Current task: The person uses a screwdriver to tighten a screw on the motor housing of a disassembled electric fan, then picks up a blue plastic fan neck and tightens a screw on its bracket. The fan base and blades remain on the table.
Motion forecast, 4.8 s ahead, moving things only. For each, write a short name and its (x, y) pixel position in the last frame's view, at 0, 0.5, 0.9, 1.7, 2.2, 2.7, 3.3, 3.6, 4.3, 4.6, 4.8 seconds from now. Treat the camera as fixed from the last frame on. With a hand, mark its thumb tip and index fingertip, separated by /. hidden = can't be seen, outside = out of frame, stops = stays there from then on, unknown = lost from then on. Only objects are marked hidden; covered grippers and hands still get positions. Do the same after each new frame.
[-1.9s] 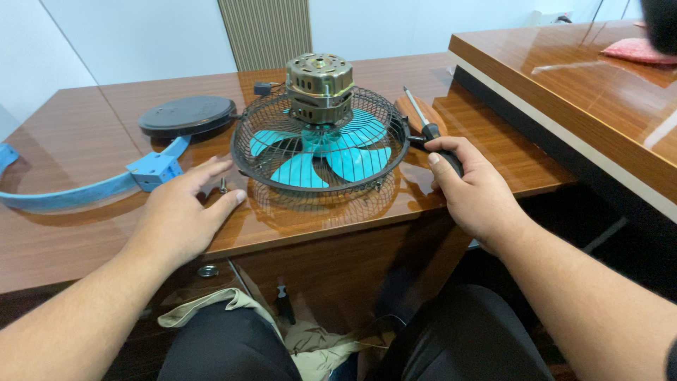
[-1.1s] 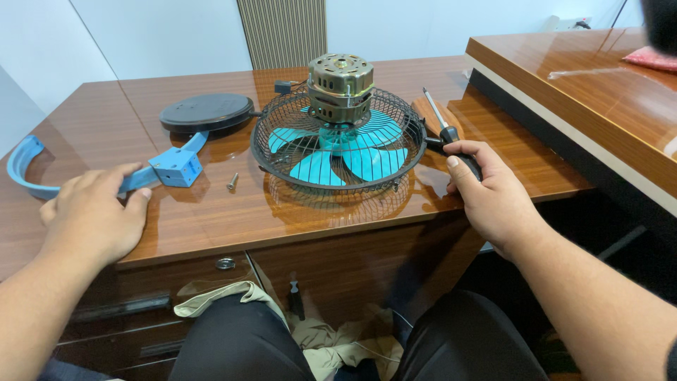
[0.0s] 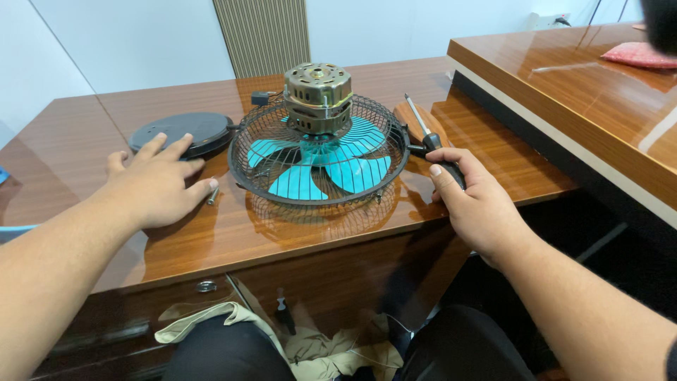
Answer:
black-handled screwdriver: (433, 142) (431, 143) (430, 141) (430, 141) (431, 141) (437, 149) (436, 136) (421, 147) stops
caged fan with motor and teal blades: (318, 141) (318, 141) (318, 141) (318, 141) (318, 141) (318, 141) (318, 141) (312, 148) (311, 150) (303, 156) (297, 161)
round black fan base: (182, 133) (157, 119) (124, 129) (130, 145) (126, 157) stops
left hand: (212, 183)/(201, 164) (173, 153)/(140, 135) (122, 160)/(76, 162) (121, 181)/(93, 196) (182, 171)/(179, 166) (223, 209)/(203, 180) (265, 232)/(243, 155) (286, 224)/(275, 143) (287, 225)/(300, 152) (281, 233)/(295, 161) (276, 242)/(290, 167)
right hand: (433, 174)/(427, 164) (430, 173)/(426, 163) (429, 171)/(425, 161) (430, 172)/(426, 162) (427, 171)/(424, 161) (431, 185)/(429, 169) (470, 150)/(482, 130) (452, 164)/(469, 136) (448, 167)/(470, 132) (453, 163)/(477, 125) (454, 156)/(482, 120)

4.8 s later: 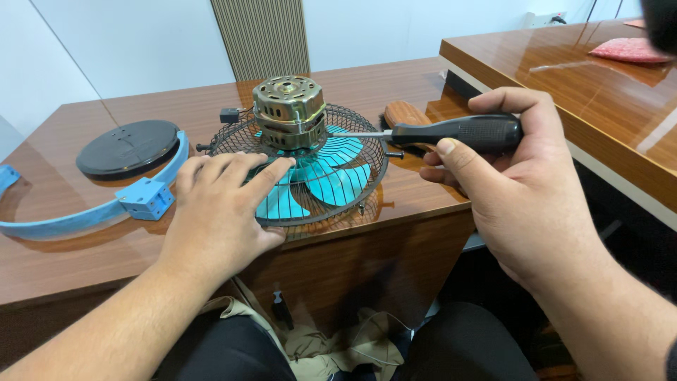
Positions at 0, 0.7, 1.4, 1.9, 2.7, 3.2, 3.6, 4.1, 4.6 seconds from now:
black-handled screwdriver: (418, 134) (414, 133) (425, 121) (423, 117) (422, 122) (429, 109) (440, 87) (431, 43) (419, 49)
caged fan with motor and teal blades: (294, 153) (300, 155) (304, 156) (303, 158) (310, 160) (314, 162) stops
left hand: (277, 235)/(288, 161) (309, 239)/(313, 158) (323, 214)/(296, 154) (263, 164)/(225, 120) (259, 163)/(224, 127) (273, 162)/(242, 123) (293, 133)/(275, 77) (316, 119)/(288, 73) (321, 123)/(299, 80)
right hand: (450, 143)/(477, 106) (443, 141)/(477, 86) (454, 123)/(511, 56) (468, 115)/(518, 63) (465, 107)/(514, 52) (477, 98)/(535, 38) (484, 63)/(546, 14) (469, 10)/outside (456, 13)/outside

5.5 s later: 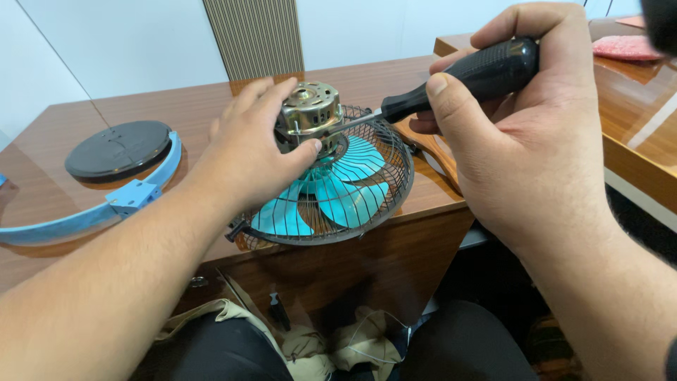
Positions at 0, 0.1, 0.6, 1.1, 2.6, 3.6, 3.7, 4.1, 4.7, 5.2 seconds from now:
black-handled screwdriver: (413, 101) (409, 105) (407, 103) (403, 97) (401, 102) (398, 95) (395, 94) (402, 99) (401, 107) (398, 102)
left hand: (315, 147)/(292, 78) (320, 149)/(313, 81) (332, 142)/(342, 132) (345, 141)/(344, 135) (341, 142)/(340, 137) stops
right hand: (436, 79)/(474, 48) (432, 81)/(471, 47) (436, 68)/(472, 44) (446, 71)/(458, 40) (445, 95)/(457, 60) (445, 93)/(449, 48) (439, 84)/(434, 32) (440, 70)/(450, 43) (437, 68)/(436, 69) (430, 53)/(443, 65)

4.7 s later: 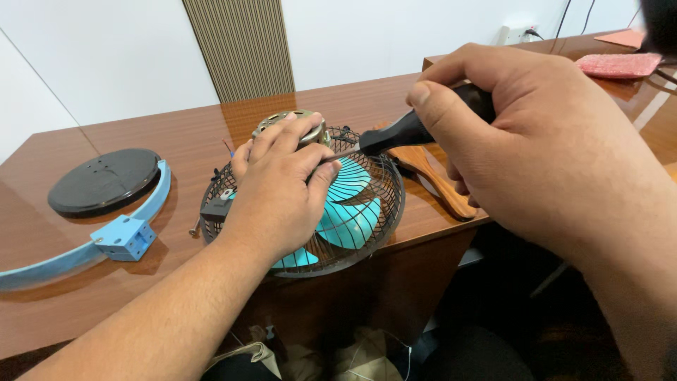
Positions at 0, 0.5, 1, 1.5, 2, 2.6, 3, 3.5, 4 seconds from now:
right hand: (423, 100)/(422, 98) (415, 87)/(429, 95) (429, 132)/(417, 74) (424, 104)/(424, 86) (430, 95)/(430, 102) (427, 91)/(428, 95) (432, 125)/(420, 72) (443, 114)/(433, 74) (439, 108)/(434, 93)

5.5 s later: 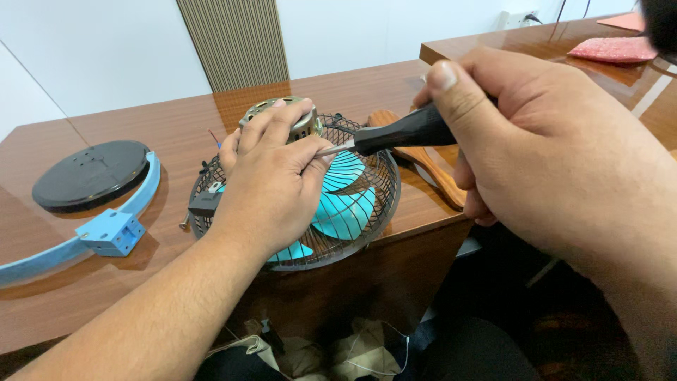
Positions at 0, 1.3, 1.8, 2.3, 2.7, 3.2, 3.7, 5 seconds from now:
right hand: (439, 92)/(430, 106) (431, 129)/(409, 77) (434, 127)/(425, 83) (428, 118)/(426, 86) (436, 96)/(421, 105) (423, 100)/(415, 97) (416, 135)/(415, 83) (405, 122)/(417, 76)

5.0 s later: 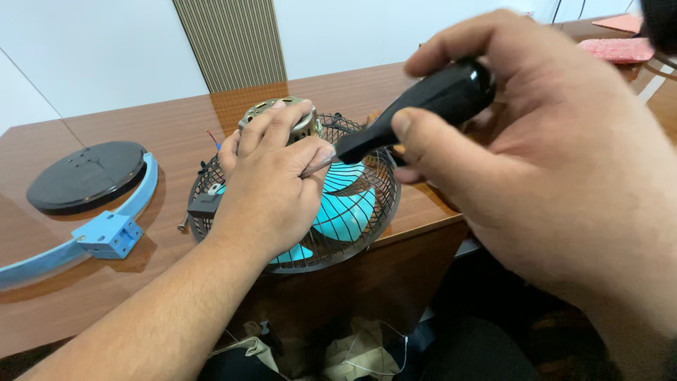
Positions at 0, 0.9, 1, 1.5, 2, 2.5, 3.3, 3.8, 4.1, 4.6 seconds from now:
black-handled screwdriver: (370, 138) (376, 109) (364, 116) (357, 125) (399, 108) (377, 120) (385, 120) (386, 124) (389, 131) (376, 137)
left hand: (324, 162)/(328, 158) (325, 160)/(324, 156) (324, 161)/(325, 155) (327, 166)/(326, 161) (326, 163)/(328, 159) (320, 169)/(327, 167) (324, 172)/(326, 172) (325, 179)/(327, 177) (311, 176)/(326, 154) (319, 179)/(327, 171)
right hand: (403, 120)/(415, 74) (414, 97)/(436, 14) (400, 112)/(412, 31) (389, 102)/(408, 63) (443, 74)/(457, 31) (413, 107)/(416, 62) (427, 102)/(434, 49) (424, 109)/(427, 54) (413, 100)/(433, 74) (394, 122)/(411, 92)

